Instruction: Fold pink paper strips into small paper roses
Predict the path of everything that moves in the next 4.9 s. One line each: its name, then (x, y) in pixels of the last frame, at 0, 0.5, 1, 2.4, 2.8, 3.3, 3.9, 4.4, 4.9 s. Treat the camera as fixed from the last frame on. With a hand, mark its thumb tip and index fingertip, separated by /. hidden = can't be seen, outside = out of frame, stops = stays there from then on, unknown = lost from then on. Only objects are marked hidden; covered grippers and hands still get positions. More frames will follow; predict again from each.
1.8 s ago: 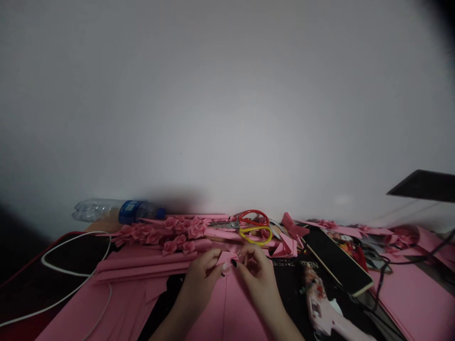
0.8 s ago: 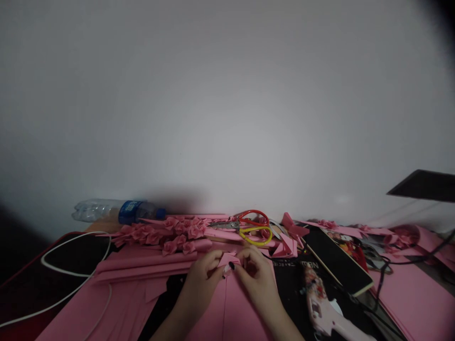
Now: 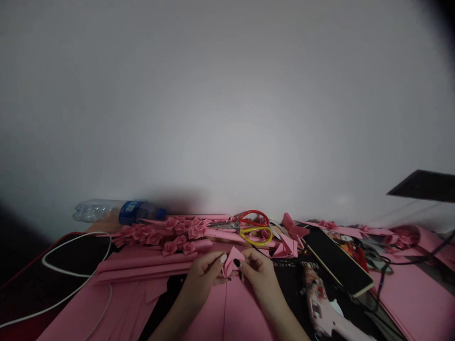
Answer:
left hand: (227, 256)/(232, 256) (228, 257)/(231, 256) (228, 257)/(232, 256) (227, 267)/(233, 260) (225, 264)/(231, 258) (226, 267)/(229, 252) (226, 271)/(231, 252) (225, 266)/(229, 252) (224, 264)/(224, 252)
right hand: (236, 258)/(239, 266) (236, 259)/(239, 265) (236, 259)/(239, 265) (233, 261)/(236, 268) (233, 264)/(234, 270) (233, 264)/(232, 275) (234, 263)/(233, 270) (233, 264)/(231, 263) (232, 261)/(234, 268)

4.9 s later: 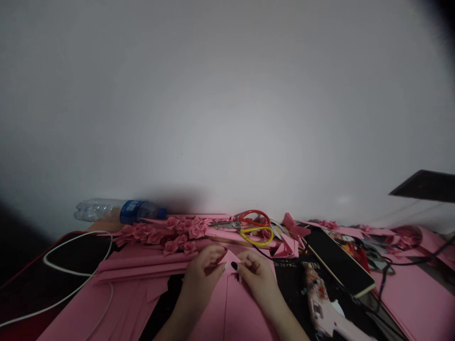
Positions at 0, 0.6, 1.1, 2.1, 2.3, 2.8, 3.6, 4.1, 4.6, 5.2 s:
small folded pink paper: (230, 262) (229, 265) (230, 274) (231, 277) (231, 277) (229, 267) (230, 264) (229, 261) stops
left hand: (225, 264)/(225, 252) (230, 267)/(228, 258) (229, 278)/(230, 252) (232, 282)/(232, 255) (231, 283)/(233, 256) (232, 270)/(230, 255) (229, 265)/(232, 267) (231, 262)/(228, 267) (236, 265)/(231, 261) (230, 259)/(229, 268)
right hand: (233, 261)/(235, 268) (235, 260)/(238, 273) (231, 271)/(234, 272) (233, 272)/(237, 278) (233, 271)/(238, 278) (234, 259)/(239, 270) (238, 257)/(244, 270) (237, 257)/(239, 265) (238, 259)/(240, 251) (239, 263)/(233, 243)

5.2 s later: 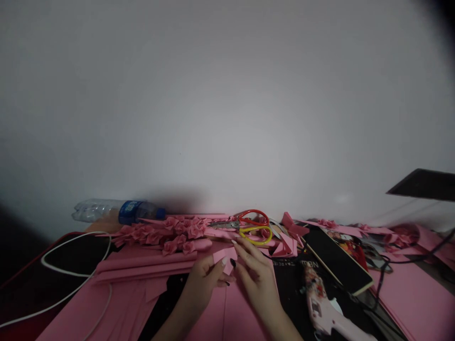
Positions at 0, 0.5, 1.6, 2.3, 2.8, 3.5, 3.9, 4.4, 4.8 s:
small folded pink paper: (225, 260) (227, 264) (223, 265) (224, 262) (231, 276) (229, 268) (229, 265) (231, 273) (235, 281)
left hand: (229, 259)/(228, 268) (233, 262)/(235, 267) (225, 255)/(227, 263) (232, 261)/(233, 260) (239, 277)/(239, 287) (237, 269)/(233, 277) (236, 269)/(231, 281) (236, 275)/(229, 289) (237, 280)/(231, 293)
right hand: (238, 262)/(232, 242) (237, 259)/(239, 261) (236, 265)/(223, 255) (239, 263)/(227, 250) (233, 264)/(238, 274) (232, 262)/(235, 281) (234, 259)/(233, 260) (234, 266)/(226, 247) (231, 268)/(231, 268)

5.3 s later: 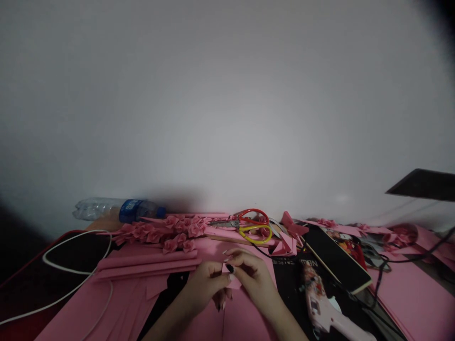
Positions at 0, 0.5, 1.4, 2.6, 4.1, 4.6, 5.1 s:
small folded pink paper: (232, 277) (231, 271) (233, 271) (227, 257) (229, 262) (224, 258) (224, 258)
left hand: (235, 276)/(232, 288) (234, 266)/(229, 284) (238, 273)/(233, 287) (232, 261)/(228, 269) (235, 265)/(236, 274) (234, 260)/(231, 272) (233, 260)/(232, 268)
right hand: (230, 266)/(228, 268) (236, 262)/(223, 265) (234, 257)/(241, 274) (243, 251)/(241, 253) (239, 256)/(231, 260) (236, 262)/(224, 246) (239, 258)/(226, 249)

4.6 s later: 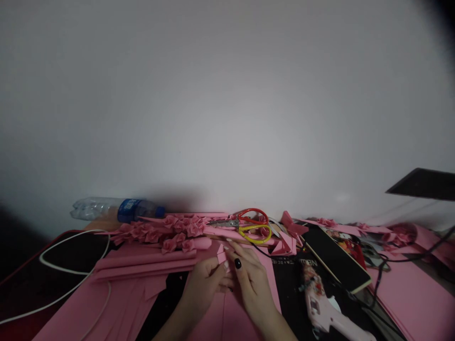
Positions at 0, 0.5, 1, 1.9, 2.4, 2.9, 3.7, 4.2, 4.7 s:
small folded pink paper: (223, 258) (223, 258) (236, 274) (236, 272) (229, 267) (228, 288) (227, 259) (225, 261) (222, 263)
left hand: (233, 260)/(230, 272) (233, 259)/(232, 268) (240, 275)/(244, 289) (239, 274)/(239, 288) (228, 273)/(229, 285) (230, 293)/(234, 288) (231, 258)/(233, 268) (228, 255)/(230, 258) (226, 254)/(225, 265)
right hand: (236, 261)/(224, 246) (239, 258)/(225, 249) (234, 258)/(243, 276) (237, 255)/(240, 276) (233, 266)/(236, 285) unknown

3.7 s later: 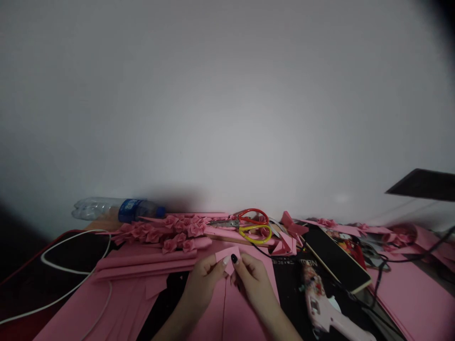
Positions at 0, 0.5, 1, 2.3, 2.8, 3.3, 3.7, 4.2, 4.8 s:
small folded pink paper: (227, 259) (225, 261) (222, 263) (228, 270) (232, 270) (235, 284) (234, 285) (232, 278) (233, 276)
left hand: (231, 258)/(234, 268) (229, 255)/(230, 257) (226, 254)/(226, 265) (237, 271)/(235, 281) (239, 274)/(236, 285) (241, 284)/(240, 297) (242, 283)/(238, 300) (238, 276)/(232, 294) (239, 274)/(236, 288)
right hand: (234, 256)/(235, 276) (235, 259)/(226, 259) (235, 264)/(223, 256) (231, 262)/(238, 269) (237, 255)/(238, 274) (229, 268)/(226, 268) (229, 270)/(231, 274) (242, 257)/(227, 275) (241, 254)/(240, 265)

